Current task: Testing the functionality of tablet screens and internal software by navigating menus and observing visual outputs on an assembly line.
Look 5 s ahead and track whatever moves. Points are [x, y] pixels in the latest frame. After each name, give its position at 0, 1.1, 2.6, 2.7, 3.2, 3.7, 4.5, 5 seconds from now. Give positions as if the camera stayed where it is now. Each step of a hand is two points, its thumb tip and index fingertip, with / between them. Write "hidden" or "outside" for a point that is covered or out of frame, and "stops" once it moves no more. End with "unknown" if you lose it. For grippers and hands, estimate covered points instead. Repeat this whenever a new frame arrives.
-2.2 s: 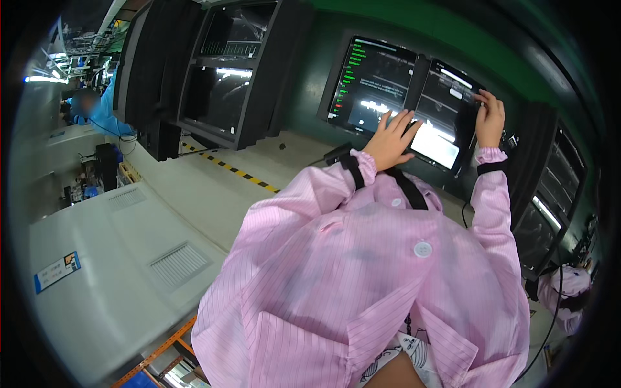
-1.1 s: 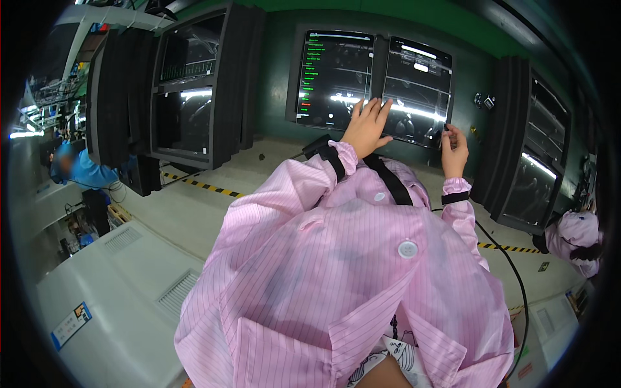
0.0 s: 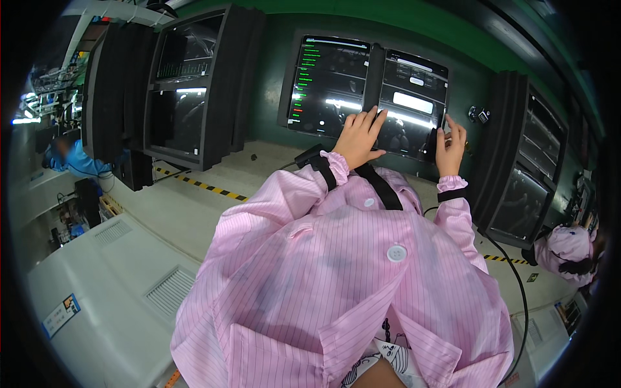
small yellow test plug: hidden [348, 144] [350, 145] [350, 145] [349, 158] [317, 178] [321, 175] [332, 176]
left hand: [382, 152]/[385, 110] [342, 140]/[346, 107] [347, 141]/[355, 122] [347, 141]/[356, 121] [337, 137]/[349, 118] [332, 167]/[345, 160] [331, 173]/[338, 165] [341, 172]/[346, 166]
right hand: [440, 130]/[446, 117] [384, 162]/[387, 158] [361, 144]/[369, 129] [362, 145]/[367, 134] [358, 166]/[354, 168] [343, 180]/[339, 183] [348, 173]/[349, 177] [348, 173]/[350, 172]

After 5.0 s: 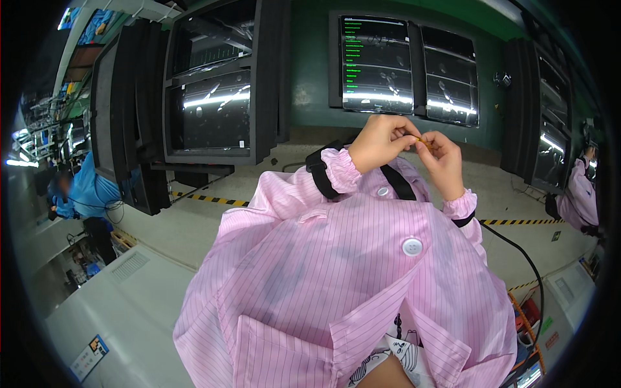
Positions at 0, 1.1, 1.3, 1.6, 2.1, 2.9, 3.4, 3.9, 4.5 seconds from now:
small yellow test plug: [420, 141] [405, 149] [396, 145] [403, 128] [405, 125] [405, 121] stops
left hand: [414, 141]/[416, 136] [402, 151]/[403, 147] [396, 143]/[396, 138] [381, 113]/[384, 92] [347, 97]/[344, 72] [396, 125]/[405, 95] stops
right hand: [418, 142]/[418, 142] [405, 154]/[405, 157] [398, 149]/[396, 151] [405, 133]/[402, 134] [405, 129]/[403, 131] [405, 127]/[402, 126] [405, 126]/[401, 127] [406, 126]/[402, 126] [405, 119]/[402, 119]

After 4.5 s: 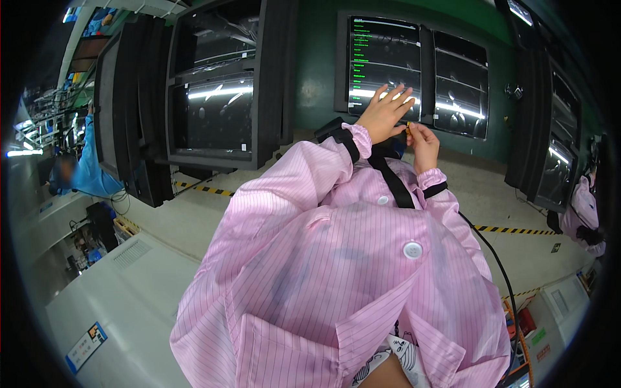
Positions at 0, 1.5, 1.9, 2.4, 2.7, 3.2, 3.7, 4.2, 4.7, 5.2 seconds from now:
black foam tablet tray: hidden hidden [513, 10] [513, 10] [513, 10] [513, 10] [513, 10] [513, 10] [513, 10] outside
tablet with purple wallpaper: hidden hidden [530, 22] [530, 22] [530, 22] [530, 22] [530, 22] [530, 22] [530, 22] [494, 0]
left hand: [403, 129]/[413, 101] [403, 124]/[411, 103] [405, 125]/[415, 94] [362, 114]/[359, 83] [342, 87]/[331, 70] [374, 39]/[402, 37] unknown
right hand: [412, 125]/[408, 125] [412, 126]/[410, 123] [408, 136]/[406, 135] [422, 145]/[420, 143] [442, 152]/[444, 148] [473, 147]/[479, 145] [477, 154]/[481, 153] [470, 156]/[472, 155] [480, 147]/[481, 146] [488, 72]/[486, 65]

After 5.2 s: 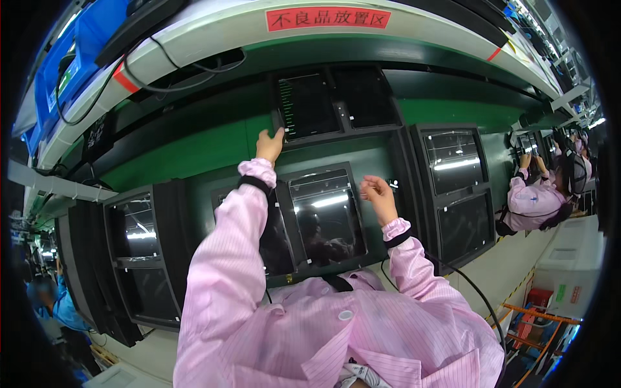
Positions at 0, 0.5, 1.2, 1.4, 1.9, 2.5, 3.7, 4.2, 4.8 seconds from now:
black foam tablet tray: [336, 102] [339, 102] [204, 214] [153, 260] [136, 252] stops
tablet with green test list: [307, 106] [311, 105] [181, 248] [146, 294] [143, 288] stops
tablet with purple wallpaper: [364, 97] [370, 100] [236, 171] [153, 211] [131, 216] stops
small yellow test plug: [289, 279] hidden hidden hidden hidden [298, 269] hidden hidden hidden
left hand: [283, 127]/[265, 129] [289, 130]/[286, 125] [209, 288]/[185, 265] [185, 324]/[166, 314] [161, 328]/[160, 324] [290, 265]/[280, 241] [245, 255]/[236, 240] [268, 271]/[241, 240] [270, 272]/[242, 239]
right hand: [364, 186]/[364, 177] [372, 156]/[363, 156] [268, 228]/[268, 213] [190, 265]/[188, 241] [262, 288]/[264, 282] [303, 263]/[304, 268] [290, 196]/[279, 185] [312, 241]/[305, 236] [315, 251]/[310, 245]

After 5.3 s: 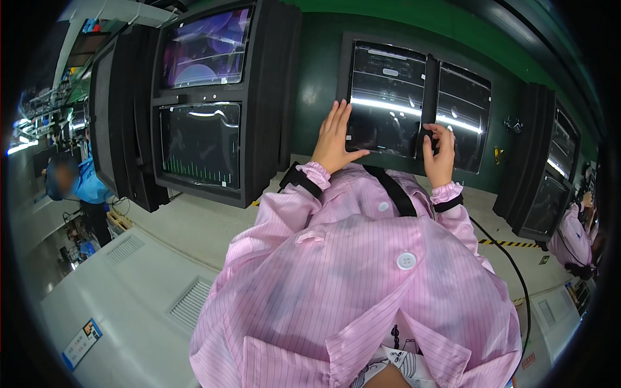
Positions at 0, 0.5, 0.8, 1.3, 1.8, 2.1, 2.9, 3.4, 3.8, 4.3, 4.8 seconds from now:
black foam tablet tray: [430, 105] [430, 105] [430, 105] [430, 105] [430, 105] [430, 105] [428, 106] [432, 36] outside stops
tablet with green test list: [387, 99] [387, 99] [387, 99] [387, 99] [387, 99] [387, 99] [387, 97] [395, 23] outside stops
tablet with dark screen: [463, 116] [463, 116] [463, 116] [463, 116] [463, 116] [463, 116] [462, 118] [468, 51] [449, 3] stops
black foam tablet tray: [202, 94] [202, 94] [202, 94] [202, 94] [202, 94] [202, 94] [202, 94] [202, 94] [202, 94] [202, 94] [221, 111]
tablet with green test list: [200, 145] [200, 145] [200, 145] [200, 145] [200, 145] [200, 145] [200, 145] [200, 145] [200, 145] [200, 145] [212, 153]
tablet with purple wallpaper: [206, 48] [206, 48] [206, 48] [206, 48] [206, 48] [206, 48] [206, 48] [206, 48] [206, 48] [206, 48] [231, 62]
right hand: [428, 136]/[430, 126] [409, 125]/[404, 106] [412, 114]/[408, 96] [416, 123]/[409, 105] [509, 129]/[522, 123] [505, 127]/[524, 124] [448, 168]/[482, 147] [458, 150]/[490, 135] [448, 140]/[468, 121] [308, 7]/outside outside/[307, 21]

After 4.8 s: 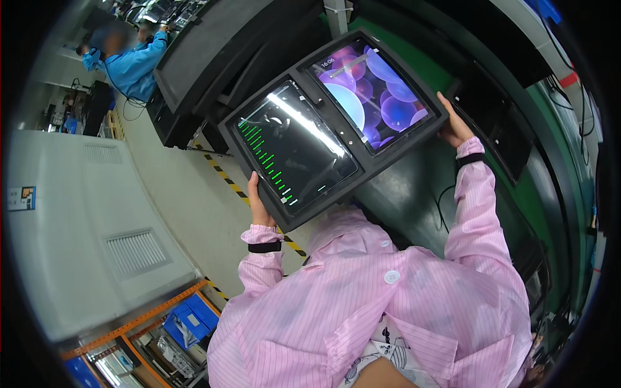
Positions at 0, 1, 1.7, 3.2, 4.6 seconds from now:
black foam tablet tray: [332, 121] [463, 218] stops
tablet with green test list: [294, 145] [440, 183] stops
tablet with purple wallpaper: [370, 94] [479, 234] [479, 234] [468, 246] [471, 247]
small yellow test plug: hidden [476, 274] [473, 292] [450, 295] [451, 298]
small yellow test plug: hidden [486, 272] [486, 272] [486, 272] [487, 289]
left hand: [252, 172]/[271, 169] [409, 151]/[407, 141] [447, 260]/[472, 252] [443, 291]/[464, 276] [405, 224]/[431, 223]
right hand: [441, 91]/[424, 103] [475, 283]/[466, 281] [470, 293]/[469, 294] [448, 295]/[459, 289] [480, 290]/[484, 286]

